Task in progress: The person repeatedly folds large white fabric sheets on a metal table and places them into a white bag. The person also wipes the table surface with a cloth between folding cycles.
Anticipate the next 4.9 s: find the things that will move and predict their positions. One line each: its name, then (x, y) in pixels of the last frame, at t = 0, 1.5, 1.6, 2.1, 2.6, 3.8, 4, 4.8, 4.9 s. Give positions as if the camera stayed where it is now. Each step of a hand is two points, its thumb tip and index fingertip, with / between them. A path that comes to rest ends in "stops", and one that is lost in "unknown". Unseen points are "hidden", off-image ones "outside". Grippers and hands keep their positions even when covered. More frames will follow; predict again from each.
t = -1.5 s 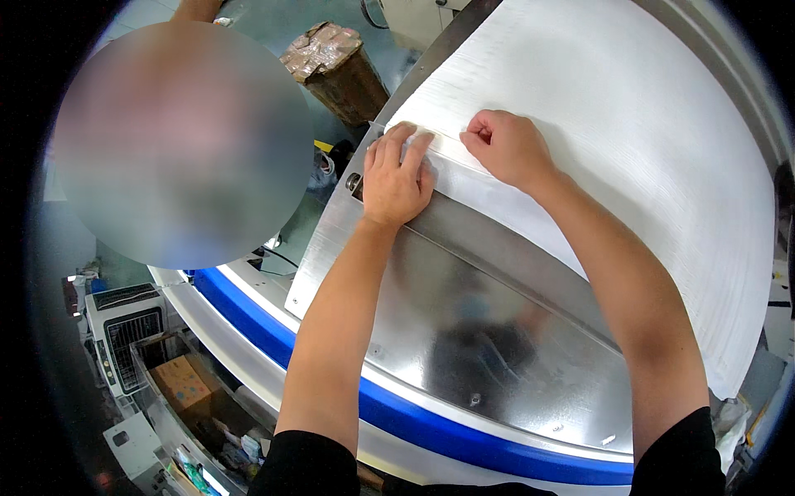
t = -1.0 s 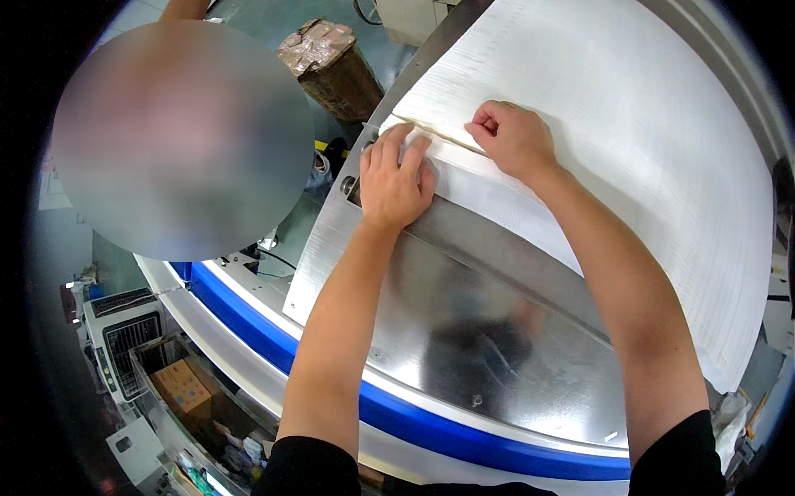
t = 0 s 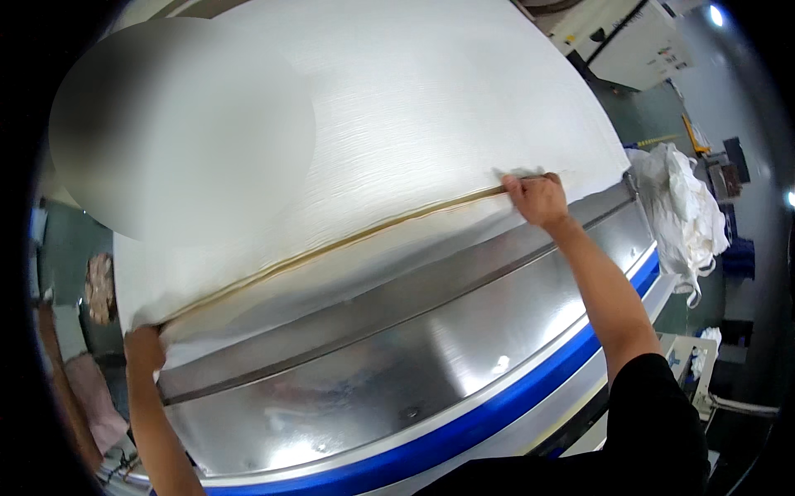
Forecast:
bundle of folded white sheets: (354, 263) (314, 275) (292, 288) (253, 285) (227, 291) (414, 251) (437, 253) (431, 287) (441, 350)
left hand: (153, 352)/(152, 343) (157, 353)/(141, 334) (161, 354)/(141, 337) (165, 351)/(148, 332) (167, 352)/(149, 333) (145, 354)/(146, 353) (142, 354)/(142, 354) (132, 408)/(131, 392) (155, 444)/(158, 430)
right hand: (497, 186)/(511, 202) (604, 179)/(603, 165) (569, 182)/(564, 166) (165, 318)/(168, 312) (156, 309)/(160, 303) (567, 178)/(567, 172) (609, 181)/(607, 172) (670, 195)/(660, 184) (675, 217)/(665, 208)

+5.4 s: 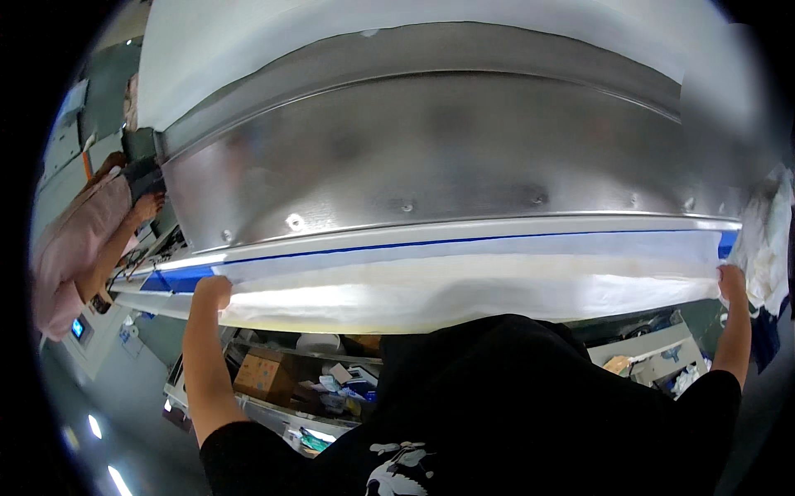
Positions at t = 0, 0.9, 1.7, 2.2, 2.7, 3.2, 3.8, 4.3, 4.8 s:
bundle of folded white sheets: (466, 275) (490, 262) (328, 269) (328, 269) (328, 269) (328, 269) (328, 269) hidden hidden
bundle of folded white sheets: hidden hidden hidden (247, 55) (247, 55) (218, 68) (216, 75) (290, 55) (428, 25)
left hand: (221, 296)/(224, 293) (207, 242)/(202, 232) (254, 187)/(250, 182) (224, 132)/(210, 124) (233, 129)/(219, 120) (186, 121)/(165, 114) (177, 118)/(163, 110) (174, 135)/(172, 114) (171, 131)/(172, 125)
right hand: (721, 272)/(719, 270) (688, 284)/(688, 267) (634, 225)/(639, 223) (269, 85)/(281, 77) (171, 81)/(178, 72) (171, 76)/(177, 72) (170, 77)/(176, 72) (311, 18)/(348, 24) (679, 50)/(680, 65)

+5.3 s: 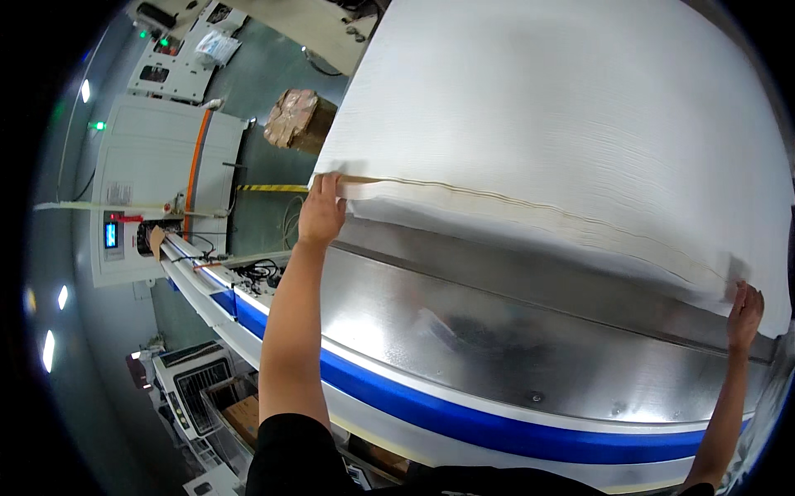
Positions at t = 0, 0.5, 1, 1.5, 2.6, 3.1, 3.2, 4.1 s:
bundle of folded white sheets: (534, 229) (497, 216) (455, 217) (535, 246) (634, 283) (611, 355) (569, 410) (504, 430)
left hand: (340, 200)/(339, 177) (351, 196)/(348, 174) (351, 202)/(349, 185) (336, 217)/(348, 187) (281, 202)/(294, 193) (264, 254)/(280, 242) (260, 307)/(276, 298) (278, 318)/(275, 316)
right hand: (742, 285)/(741, 287) (603, 219)/(606, 213) (393, 172)/(400, 168) (514, 212)/(534, 235) (773, 328)/(772, 320) unknown

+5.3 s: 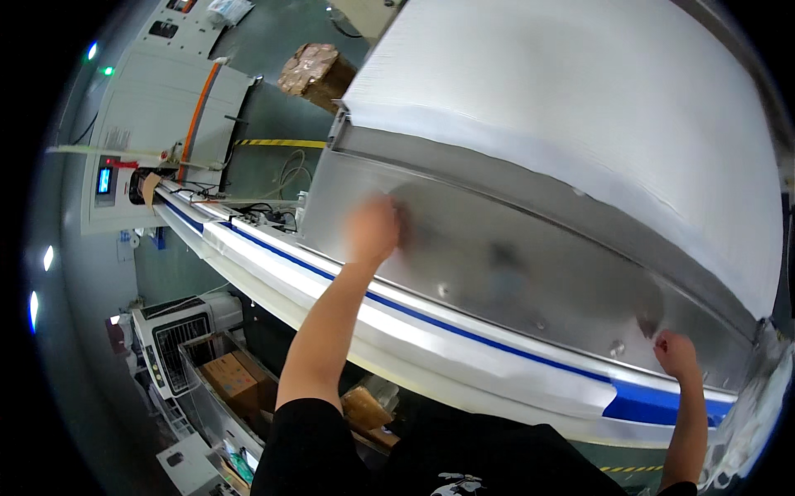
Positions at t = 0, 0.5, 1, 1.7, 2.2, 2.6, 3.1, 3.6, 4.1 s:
bundle of folded white sheets: hidden (480, 141) (480, 141) (453, 123) (456, 142) (556, 173) (660, 232) (657, 228) (598, 293)
left hand: (394, 216)/(391, 199) (422, 176)/(413, 156) (424, 178)/(413, 159) (385, 115)/(379, 95) (376, 135)/(373, 122) (362, 134)/(374, 112) (334, 114)/(329, 119) (318, 117)/(324, 115) (269, 176)/(280, 171)
right hand: (659, 351)/(662, 348) (438, 112)/(445, 112) (394, 89)/(399, 89) (397, 84)/(405, 83) (398, 101)/(408, 105) (665, 202)/(668, 225) (754, 298)/(754, 295) (762, 326)/(762, 316) (761, 394)/(764, 378)

